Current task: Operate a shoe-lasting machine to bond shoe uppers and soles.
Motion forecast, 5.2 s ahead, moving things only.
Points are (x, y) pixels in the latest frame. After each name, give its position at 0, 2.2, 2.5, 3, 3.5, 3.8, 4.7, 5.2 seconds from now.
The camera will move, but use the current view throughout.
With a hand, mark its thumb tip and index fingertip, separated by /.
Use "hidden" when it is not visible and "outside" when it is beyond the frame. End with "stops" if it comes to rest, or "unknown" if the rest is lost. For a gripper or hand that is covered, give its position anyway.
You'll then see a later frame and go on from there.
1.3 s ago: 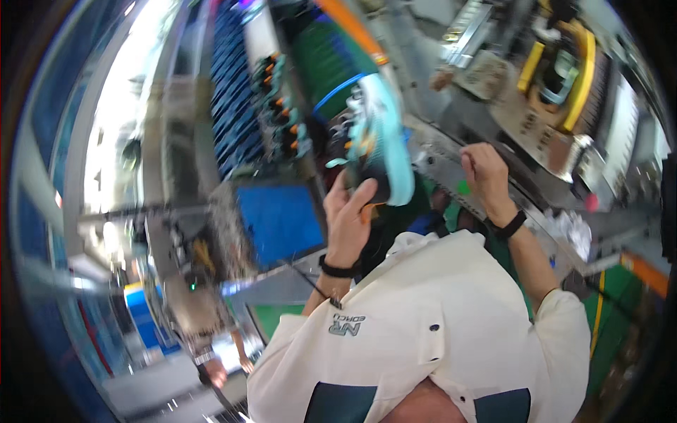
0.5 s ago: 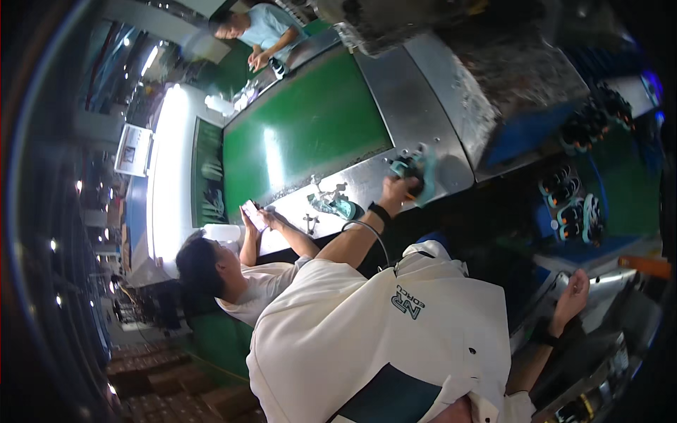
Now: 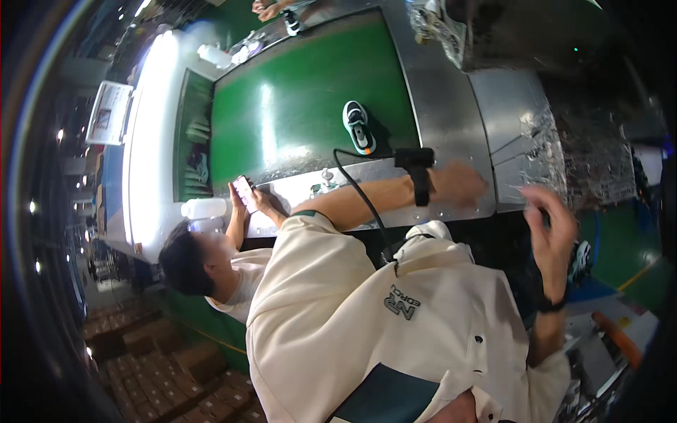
small black and turquoise sneaker: hidden hidden hidden hidden outside outside outside (584, 367)
large black sneaker with lime and blue flames: hidden outside hidden hidden hidden outside outside (517, 414)
left hand: (465, 200)/(475, 185) (567, 210)/(584, 189) (570, 212)/(586, 190) (604, 163)/(601, 81) (618, 328)/(638, 303) outside outside (579, 367)/(583, 357)

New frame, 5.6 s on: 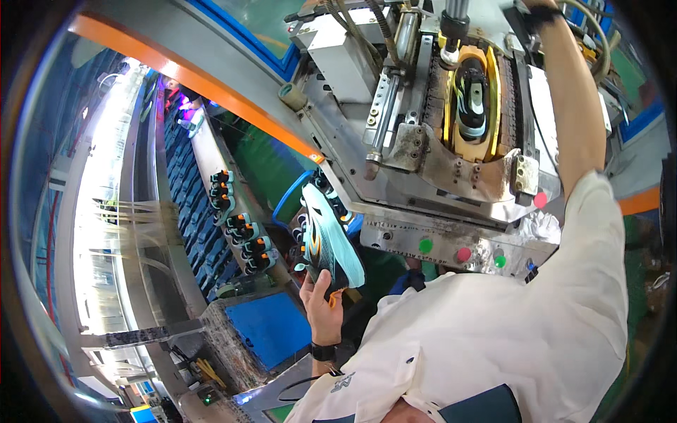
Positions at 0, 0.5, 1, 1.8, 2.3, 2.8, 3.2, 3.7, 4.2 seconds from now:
small black and turquoise sneaker: (328, 241) (338, 251) (348, 282) (328, 401) outside stops
large black sneaker with lime and blue flames: (133, 364) (133, 364) (133, 364) (133, 364) (160, 393) (152, 368) (287, 320) (588, 203) (617, 184)
left hand: (324, 277)/(323, 266) (337, 285)/(334, 275) (351, 310)/(345, 298) (323, 408)/(327, 408) (296, 419)/outside outside/(228, 400) (279, 372)/(293, 340) (568, 232)/(547, 177) (502, 105)/(481, 93)
right hand: outside outside (400, 228)/(395, 225) (154, 345)/(146, 354) (176, 419)/outside (121, 411)/(104, 401) (212, 366)/(208, 296) (593, 226)/(601, 210) (632, 203)/(640, 199)

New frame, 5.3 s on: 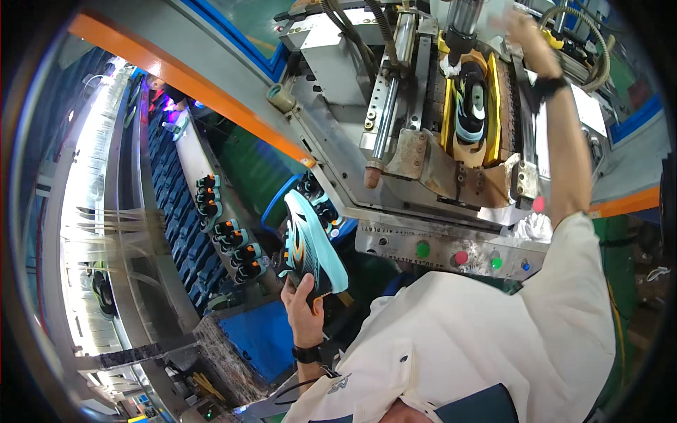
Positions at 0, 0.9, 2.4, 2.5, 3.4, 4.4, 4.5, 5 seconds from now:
small black and turquoise sneaker: (311, 249) (339, 275) (307, 421) outside hidden hidden hidden hidden
large black sneaker with lime and blue flames: hidden hidden hidden hidden hidden (524, 140) (512, 128) (475, 96)
large black sneaker with lime and blue flames: hidden hidden hidden hidden (139, 389) (481, 224) (519, 192) (582, 137)
left hand: (316, 287)/(300, 270) (359, 328)/(344, 308) outside outside (280, 413)/(269, 401) (448, 228)/(444, 201) (470, 167)/(466, 161) (465, 98)/(456, 95)
right hand: (483, 28)/(495, 23) (407, 238)/(405, 233) unknown

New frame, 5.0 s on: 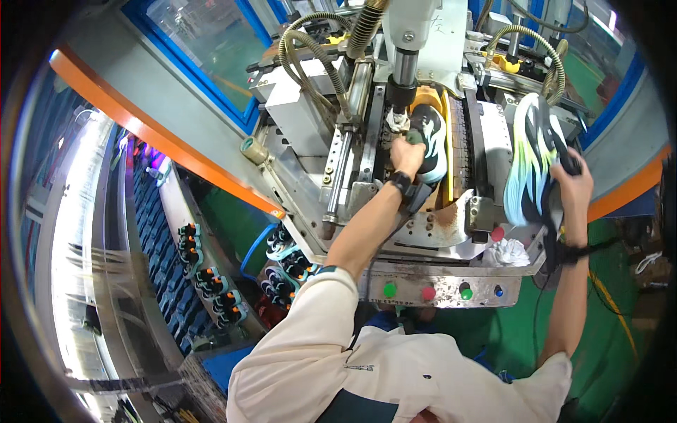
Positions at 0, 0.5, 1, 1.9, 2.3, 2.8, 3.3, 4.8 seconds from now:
large black sneaker with lime and blue flames: (427, 143) (315, 241) (273, 300) (311, 311) (302, 375) outside outside hidden
large black sneaker with lime and blue flames: (537, 164) (432, 142) (423, 141) (423, 141) hidden hidden hidden hidden
large black sneaker with lime and blue flames: outside outside outside outside outside outside outside (483, 236)
left hand: (420, 145)/(412, 143) (302, 279)/(305, 261) (264, 336)/(262, 325) (290, 349)/(288, 345) (315, 401)/(308, 394) outside outside (449, 247)/(440, 235)
right hand: (554, 165)/(563, 151) (432, 114)/(443, 103) (405, 176)/(412, 156) (373, 285)/(372, 275) (368, 277)/(361, 268) (159, 371)/(153, 366) outside (503, 261)/(514, 227)

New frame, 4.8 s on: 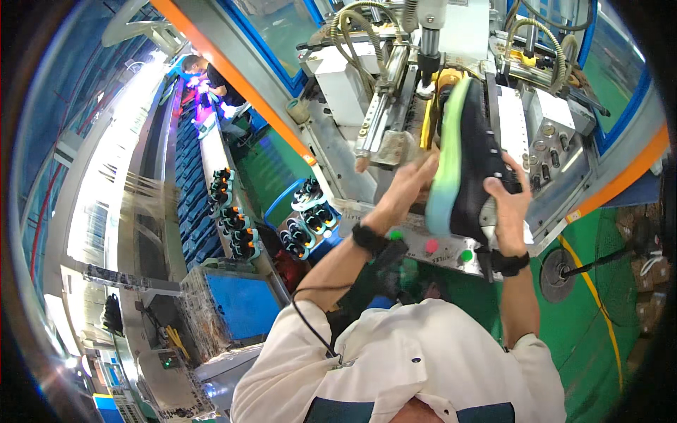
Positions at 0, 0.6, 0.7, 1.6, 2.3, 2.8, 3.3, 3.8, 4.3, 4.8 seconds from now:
large black sneaker with lime and blue flames: hidden (443, 111) (437, 112) (287, 199) (304, 318) (286, 412) (249, 422) hidden hidden hidden
large black sneaker with lime and blue flames: (468, 159) (535, 124) (510, 99) (435, 105) hidden hidden hidden hidden hidden hidden
large black sneaker with lime and blue flames: (105, 321) (105, 321) (105, 321) (105, 321) (105, 321) (105, 321) (126, 367) (151, 339) (232, 260) (490, 181)
left hand: (437, 162)/(433, 160) (436, 109)/(433, 110) (427, 127)/(428, 122) (286, 261)/(270, 241) (314, 333)/(314, 331) (298, 411)/(303, 412) (258, 417)/(264, 422) (241, 400)/(242, 384) (215, 308)/(231, 273) (459, 174)/(456, 164)
right hand: (485, 182)/(498, 158) (552, 122)/(561, 115) (519, 88)/(528, 86) (413, 150)/(415, 139) (388, 219)/(386, 211) (202, 238)/(199, 235) (129, 376)/(127, 392) (107, 360)/(93, 350) (181, 204)/(201, 186) (510, 191)/(518, 179)

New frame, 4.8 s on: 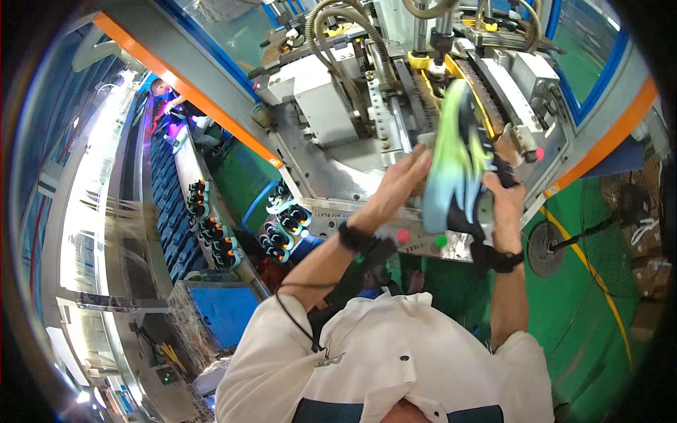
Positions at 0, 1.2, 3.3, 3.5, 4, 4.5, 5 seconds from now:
large black sneaker with lime and blue flames: hidden (266, 184) (311, 380) (309, 406) outside outside outside
large black sneaker with lime and blue flames: (461, 164) (412, 113) hidden hidden hidden hidden hidden
left hand: (426, 161)/(425, 150) (241, 221)/(244, 210) (309, 397)/(310, 396) (313, 419)/(319, 420) outside (202, 370)/(193, 363) (100, 297)/(94, 307)
right hand: (484, 172)/(493, 159) (408, 87)/(416, 82) unknown

